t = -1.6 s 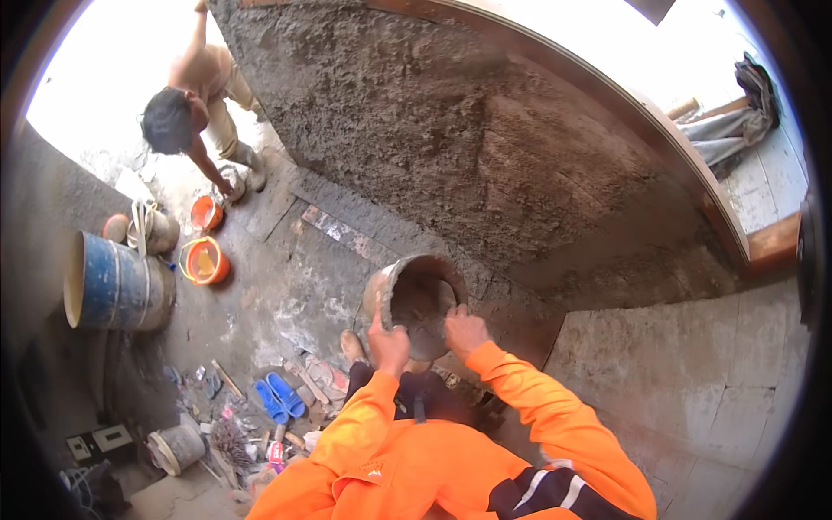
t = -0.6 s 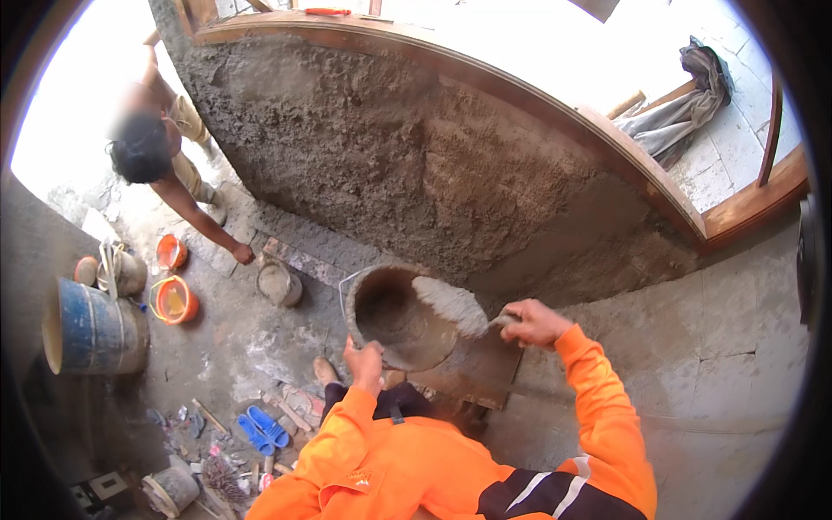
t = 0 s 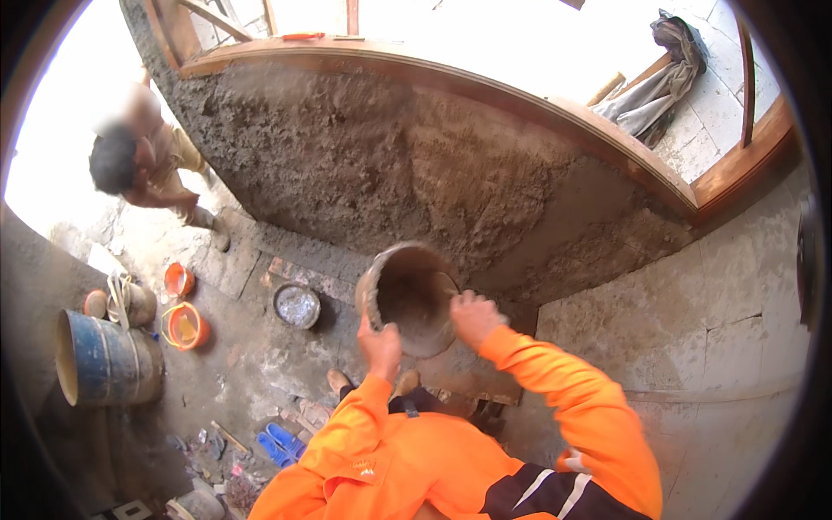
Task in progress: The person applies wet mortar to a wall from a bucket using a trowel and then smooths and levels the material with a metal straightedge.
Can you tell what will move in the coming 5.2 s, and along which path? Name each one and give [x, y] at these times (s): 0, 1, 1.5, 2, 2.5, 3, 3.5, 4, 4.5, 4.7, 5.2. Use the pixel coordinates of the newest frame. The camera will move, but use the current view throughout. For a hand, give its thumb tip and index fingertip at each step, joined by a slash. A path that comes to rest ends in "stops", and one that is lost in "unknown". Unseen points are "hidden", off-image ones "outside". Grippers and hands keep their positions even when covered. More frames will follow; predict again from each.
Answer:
mortar-coated bucket with wire handle: [410, 298] [366, 325] [369, 308] [396, 271] [381, 269] [339, 335] [315, 279] [227, 219] [227, 187] [236, 171] [258, 218]
steel trowel with wooden handle: [452, 294] [431, 316] [437, 289] [442, 293] [394, 301] [473, 204] [328, 281] [266, 225] [275, 231] [259, 228] [302, 219]
left hand: [393, 326]/[371, 296] [355, 357]/[335, 346] [356, 337]/[339, 321] [379, 309]/[365, 268] [357, 306]/[346, 300] [322, 359]/[314, 356] [283, 290]/[279, 263] [200, 229]/[201, 199] [200, 199]/[188, 204] [197, 182]/[195, 179] [216, 202]/[224, 202]
right hand: [460, 316]/[462, 307] [470, 324]/[473, 322] [481, 299]/[480, 290] [450, 303]/[454, 294] [435, 326]/[440, 314] [490, 213]/[491, 217] [347, 320]/[346, 305] [269, 268]/[274, 239] [265, 238]/[267, 244] [260, 228]/[257, 230] [291, 274]/[293, 249]

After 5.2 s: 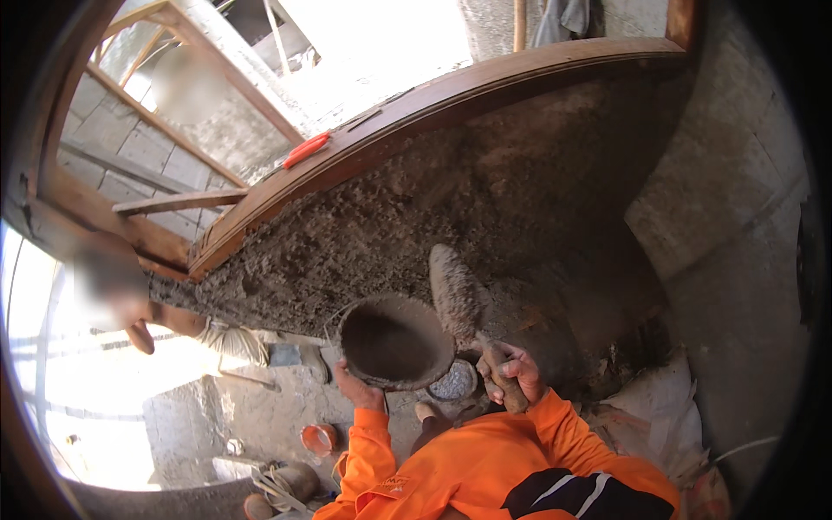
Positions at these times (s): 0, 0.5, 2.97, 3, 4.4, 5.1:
mortar-coated bucket with wire handle: [394, 342] [345, 371] [335, 402] [341, 399] [321, 405] [321, 405]
steel trowel with wooden handle: [468, 316] [553, 231] [475, 391] [480, 388] [466, 385] [473, 383]
left hand: [343, 360]/[349, 353] [307, 376]/[311, 372] [335, 418]/[340, 418] [335, 417]/[340, 416] [442, 365]/[443, 367] [439, 363]/[439, 366]
right hand: [506, 367]/[479, 345] [500, 233]/[511, 232] [484, 415]/[488, 400] [486, 410]/[489, 394] [465, 400]/[467, 397] [476, 395]/[479, 394]

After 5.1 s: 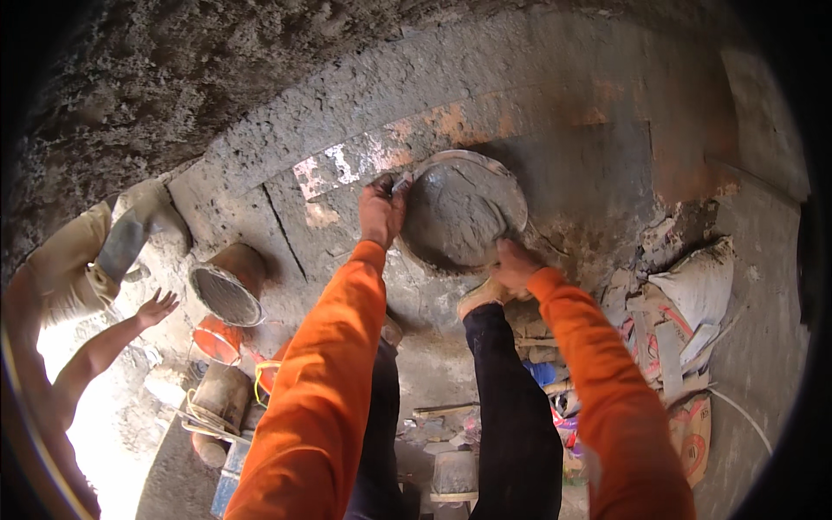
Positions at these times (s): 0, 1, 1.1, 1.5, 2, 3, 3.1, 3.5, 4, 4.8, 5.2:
mortar-filled bucket with wire handle: [460, 212] [470, 217] [480, 222] [444, 226] stops
steel trowel with wooden handle: [491, 231] [492, 241] [471, 241] [488, 280] hidden [631, 340] [658, 312] [568, 320] [489, 228] [732, 487] hidden
left hand: [406, 179]/[405, 185] [410, 190]/[413, 199] [420, 212]/[419, 221] [379, 235]/[346, 202] [158, 385]/[148, 361] unknown
right hand: [502, 263]/[505, 259] [489, 273]/[500, 261] [467, 270]/[477, 263] [502, 349]/[493, 337] unknown

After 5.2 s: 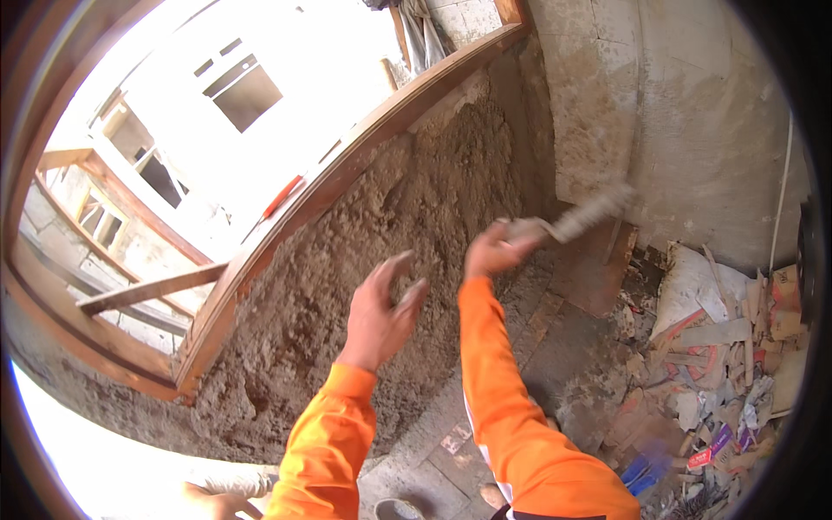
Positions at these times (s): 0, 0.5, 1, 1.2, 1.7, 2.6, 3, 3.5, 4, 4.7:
mortar-filled bucket with wire handle: [499, 423] [499, 423] [507, 427] [512, 417] [466, 459] [462, 369] [501, 330] [455, 368] [435, 393] [460, 358]
steel trowel with wooden handle: [572, 221] [517, 441] [512, 420] [518, 423] [533, 361] [501, 337] [532, 304] [563, 132] [477, 363] [517, 216]
left hand: [421, 285]/[406, 256] [482, 404]/[467, 385] [500, 447]/[498, 446] [502, 439]/[501, 437] [448, 482]/[450, 481] [461, 406]/[445, 400] [498, 365]/[479, 358] [446, 404]/[428, 395] [430, 430]/[415, 424] [456, 396]/[435, 391]
right hand: [509, 224]/[547, 225] [522, 458]/[527, 449] [520, 428]/[522, 423] [530, 425]/[529, 418] [563, 404]/[548, 391] [534, 344]/[526, 335] [577, 307]/[562, 320] [519, 151]/[535, 145] [507, 369]/[488, 355] [573, 253]/[537, 250]

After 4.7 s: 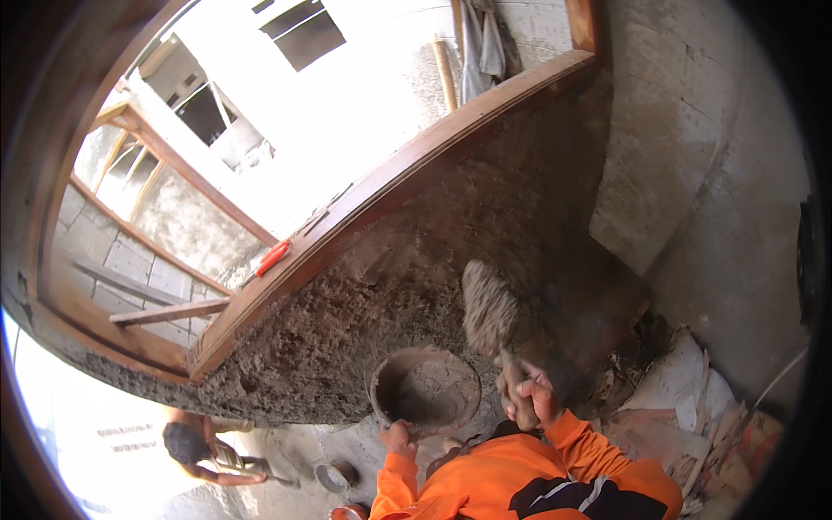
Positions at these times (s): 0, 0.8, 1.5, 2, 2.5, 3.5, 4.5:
mortar-filled bucket with wire handle: [425, 391] [368, 428] [392, 431] [393, 427] [386, 448] [349, 451] [360, 468]
steel trowel with wooden handle: [494, 325] [491, 231] [453, 216] [431, 249] [404, 446] [372, 244] [324, 339]
left hand: [407, 424]/[395, 412] [349, 448]/[345, 444] [378, 460]/[369, 450] [374, 456]/[363, 446] [366, 462]/[362, 455] [334, 476]/[329, 469] [342, 493]/[333, 485]
right hand: [522, 387]/[500, 361] [466, 274]/[470, 262] [464, 248]/[452, 229] [403, 287]/[409, 278] [411, 467]/[415, 461] [330, 281]/[358, 259] [336, 359]/[326, 340]

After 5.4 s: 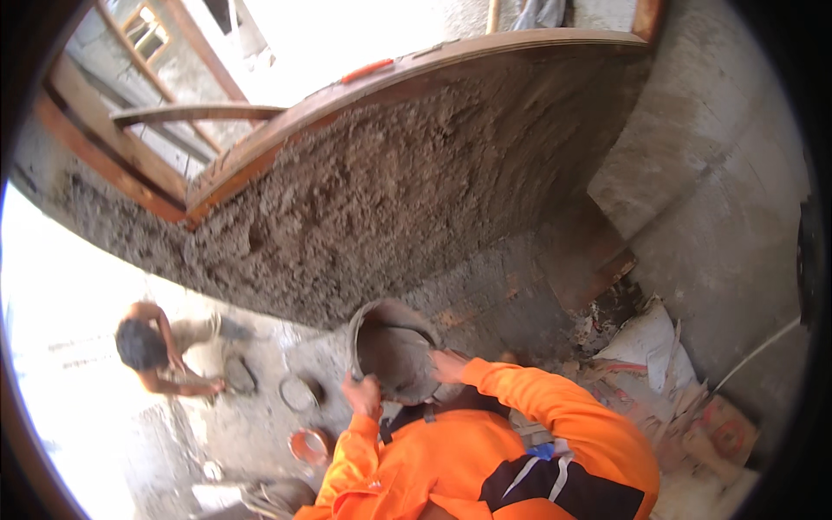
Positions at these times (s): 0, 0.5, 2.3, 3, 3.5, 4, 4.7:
mortar-filled bucket with wire handle: [397, 351] [469, 333] [520, 362] [525, 344] [493, 352] [476, 346] [489, 342]
steel trowel with wooden handle: [419, 344] [492, 335] [502, 168] [531, 339] [484, 247] [499, 338] [509, 322]
left hand: [372, 377]/[369, 367] [450, 367]/[441, 358] [522, 395]/[504, 392] [539, 372]/[524, 375] [505, 370]/[491, 374] [490, 368]/[476, 370] [499, 365]/[481, 369]
right hand: [434, 370]/[431, 352] [529, 354]/[515, 350] [540, 165]/[534, 163] [559, 323]/[551, 316] [514, 243]/[506, 239] [521, 318]/[514, 315] [519, 314]/[513, 311]

